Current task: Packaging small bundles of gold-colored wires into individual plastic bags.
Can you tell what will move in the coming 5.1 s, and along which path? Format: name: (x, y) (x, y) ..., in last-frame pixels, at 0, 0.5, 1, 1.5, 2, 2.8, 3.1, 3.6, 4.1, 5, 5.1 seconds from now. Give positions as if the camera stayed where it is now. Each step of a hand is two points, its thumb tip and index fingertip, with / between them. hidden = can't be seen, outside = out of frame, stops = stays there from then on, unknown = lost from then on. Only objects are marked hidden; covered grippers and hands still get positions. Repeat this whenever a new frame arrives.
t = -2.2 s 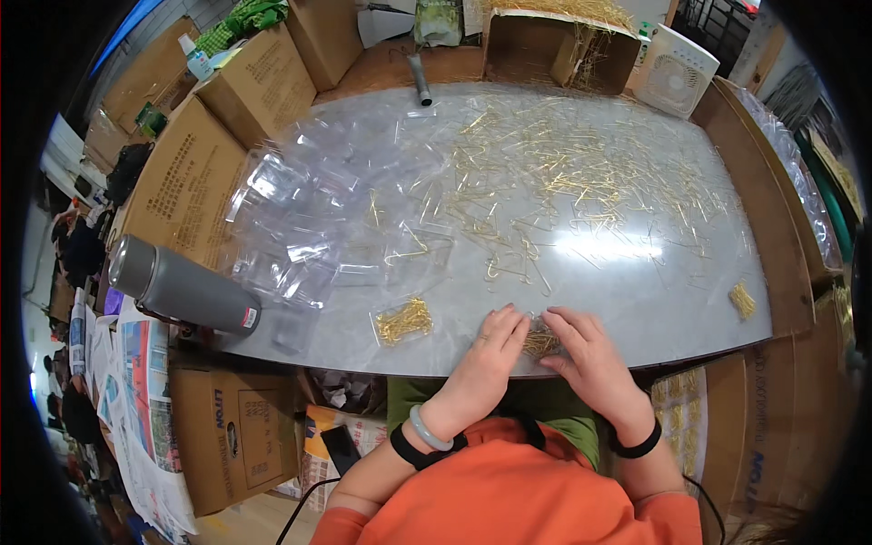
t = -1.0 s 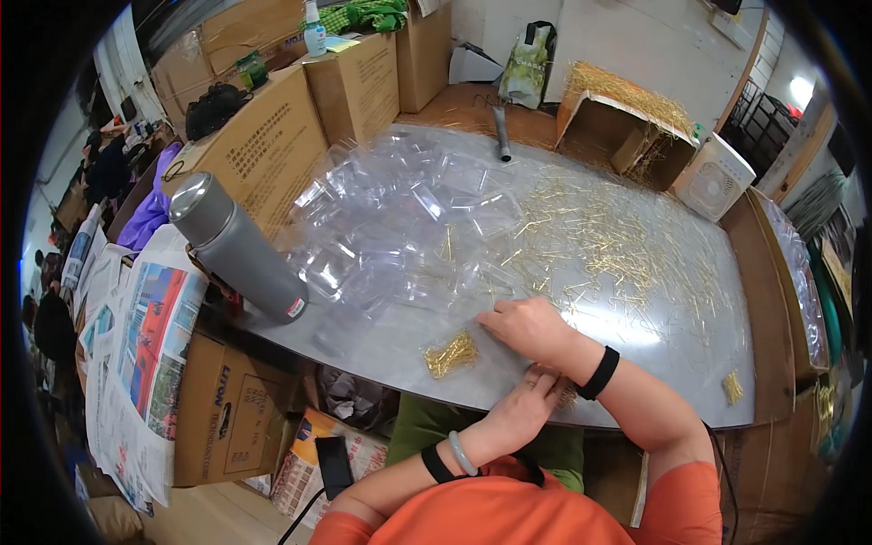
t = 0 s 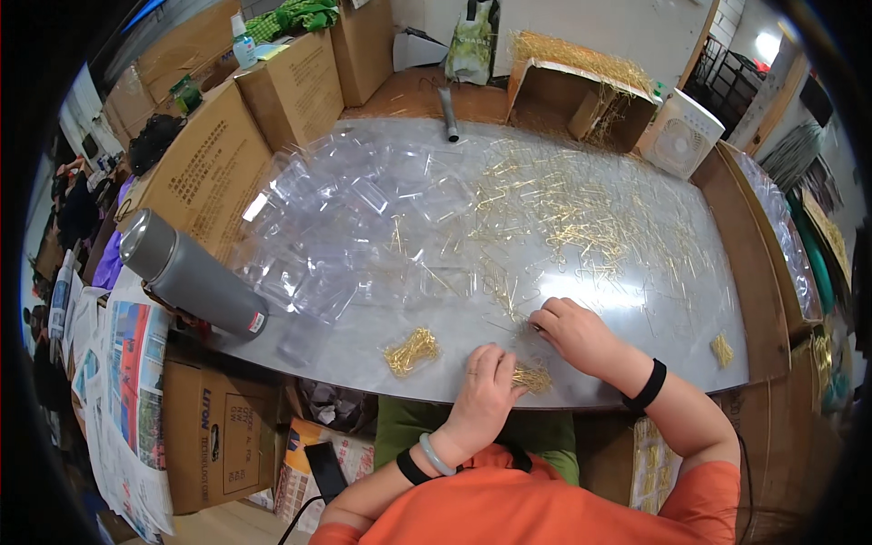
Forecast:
bundle of gold wires: (530, 377) (535, 376) (529, 375) (536, 375) (545, 372) (544, 370) (541, 369) (546, 371) (546, 371) (543, 363) (543, 363)
left hand: (519, 390)/(515, 354) (516, 388)/(526, 355) (519, 387)/(510, 344) (517, 386)/(522, 338) (522, 387)/(540, 350) (517, 389)/(532, 349) (517, 385)/(522, 339) (519, 388)/(530, 352) (517, 388)/(528, 346) (515, 391)/(527, 348) (527, 388)/(539, 345)
right hand: (542, 337)/(536, 321) (532, 336)/(510, 328) (537, 338)/(533, 326) (543, 373)/(528, 345) (574, 376)/(571, 364) (564, 350)/(568, 327) (560, 372)/(558, 337) (565, 384)/(572, 342) (560, 381)/(566, 348) (530, 394)/(529, 360) (541, 390)/(539, 357)

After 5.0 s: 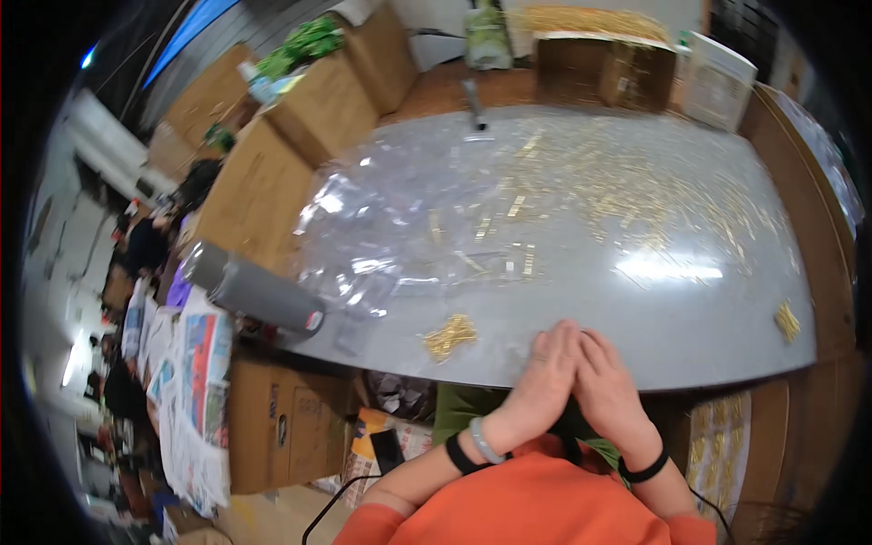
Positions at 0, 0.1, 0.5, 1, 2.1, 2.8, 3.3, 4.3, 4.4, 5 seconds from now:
clear plastic tray: (349, 334) (349, 334) (349, 334) (361, 341) (534, 370) (572, 351) (594, 348) (561, 383) (561, 383) (501, 395)
left hand: (563, 374)/(572, 329) (575, 371)/(584, 325) (417, 349)/(398, 328) (360, 353)/(349, 333) (519, 394)/(515, 350) (558, 375)/(552, 366) (414, 281)/(398, 255) (561, 392)/(547, 381) (557, 388)/(544, 382) (480, 387)/(469, 377)
right hand: (576, 377)/(573, 341) (588, 373)/(584, 338) (611, 352)/(603, 326) (603, 351)/(603, 325) (540, 381)/(526, 378) (568, 376)/(567, 370) (589, 376)/(583, 369) (553, 397)/(557, 384) (551, 397)/(556, 383) (583, 306)/(596, 270)

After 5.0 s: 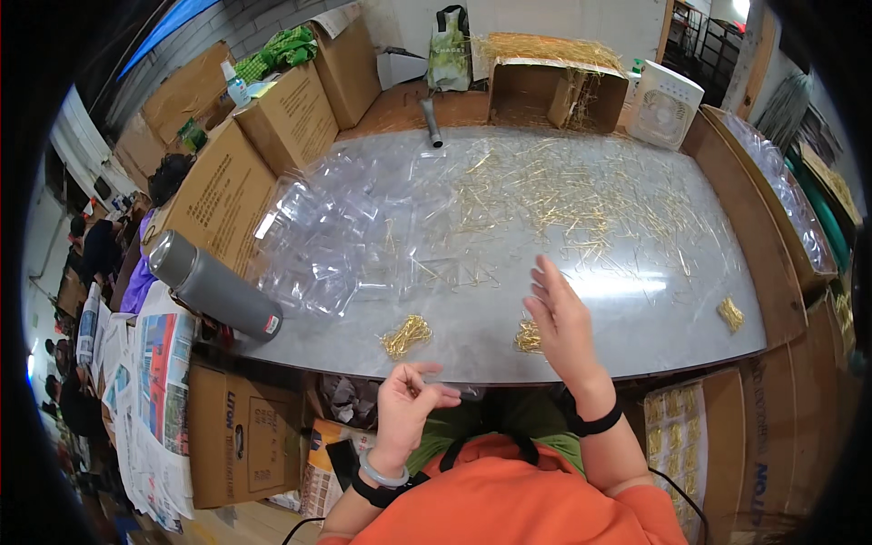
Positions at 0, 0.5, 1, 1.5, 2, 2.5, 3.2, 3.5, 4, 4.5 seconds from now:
bundle of gold wires: (530, 337) (523, 342) (496, 409) (497, 378) (529, 346) (534, 347) (532, 353) (524, 343) stops
clear plastic tray: (456, 391) (497, 408) (496, 410) (499, 376) (530, 350) (532, 350) (529, 355) (523, 345) stops
left hand: (436, 385)/(425, 375) (481, 415)/(484, 406) (492, 422)/(498, 397) (496, 394)/(491, 348) (523, 374)/(513, 326) (520, 373)/(521, 332) (516, 376)/(523, 344) (513, 369)/(517, 336) stops
right hand: (529, 303)/(539, 271) (544, 353)/(537, 329) (523, 419)/(509, 397) (522, 391)/(508, 374) (550, 363)/(555, 329) (541, 361)/(547, 328) (542, 352)/(543, 337) (605, 321)/(607, 295) (671, 269)/(687, 256) (550, 330)/(545, 292)

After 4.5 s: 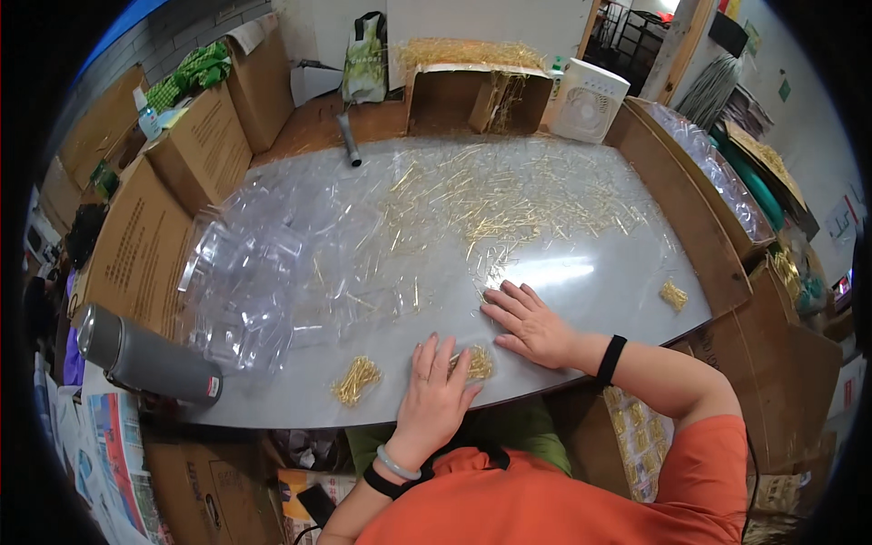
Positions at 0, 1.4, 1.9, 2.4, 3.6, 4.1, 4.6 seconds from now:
bundle of gold wires: (476, 362) (433, 314) stops
clear plastic tray: (476, 362) (433, 314) stops
bundle of gold wires: (493, 279) (477, 361) (494, 371) (498, 364) (477, 373) (470, 361) (472, 368)
left hand: (472, 386)/(464, 353) (487, 389)/(461, 339) (497, 386)/(493, 337) (495, 381)/(486, 335) (488, 397)/(479, 335) (475, 375)/(462, 346) (461, 393)/(457, 349)
right hand: (498, 342)/(487, 305) (509, 379)/(496, 353) (519, 361)/(506, 344) (513, 357)/(494, 329) (498, 391)/(492, 371) (492, 375)/(479, 350) (490, 387)/(483, 351)

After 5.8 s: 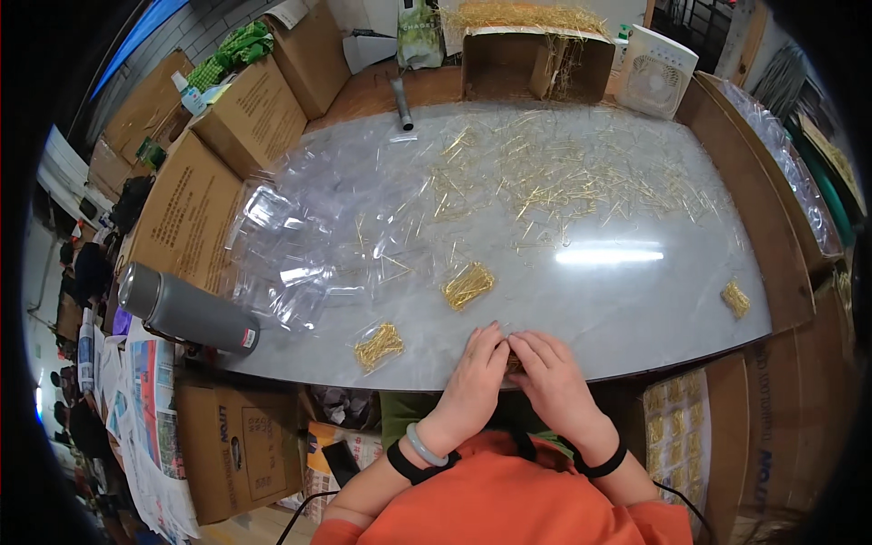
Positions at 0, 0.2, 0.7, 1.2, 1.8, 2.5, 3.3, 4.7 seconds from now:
right hand: (522, 373)/(514, 339) (536, 351)/(512, 327) (541, 360)/(527, 336) (568, 246)/(549, 226) (538, 324)/(543, 288) (553, 338)/(558, 306) (533, 357)/(521, 335) (551, 305)/(560, 270)

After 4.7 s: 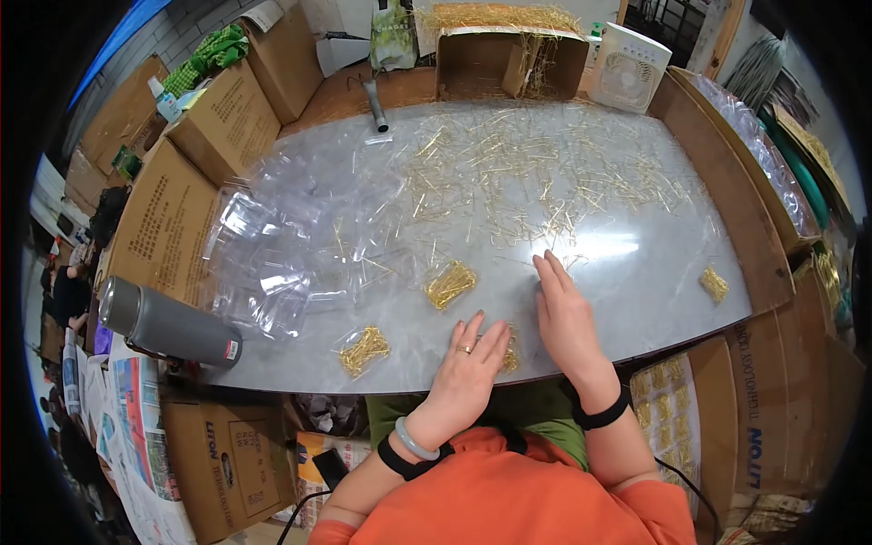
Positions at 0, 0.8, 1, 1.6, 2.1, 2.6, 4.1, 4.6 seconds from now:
bundle of gold wires: (508, 354) (503, 357) (502, 357) (504, 361) (497, 357) (487, 359) (484, 355) (488, 348)
left hand: (496, 365)/(506, 332) (492, 366)/(501, 319) (491, 367)/(500, 322) (490, 367)/(499, 328) (487, 367)/(491, 325) (476, 375)/(485, 326) (478, 369)/(451, 361) (318, 372)/(321, 374)
right hand: (532, 299)/(539, 265) (524, 331)/(510, 311) (527, 339)/(513, 318) (540, 352)/(525, 322) (512, 350)/(497, 320) (507, 363)/(496, 332) (515, 359)/(497, 339) (514, 352)/(503, 336)

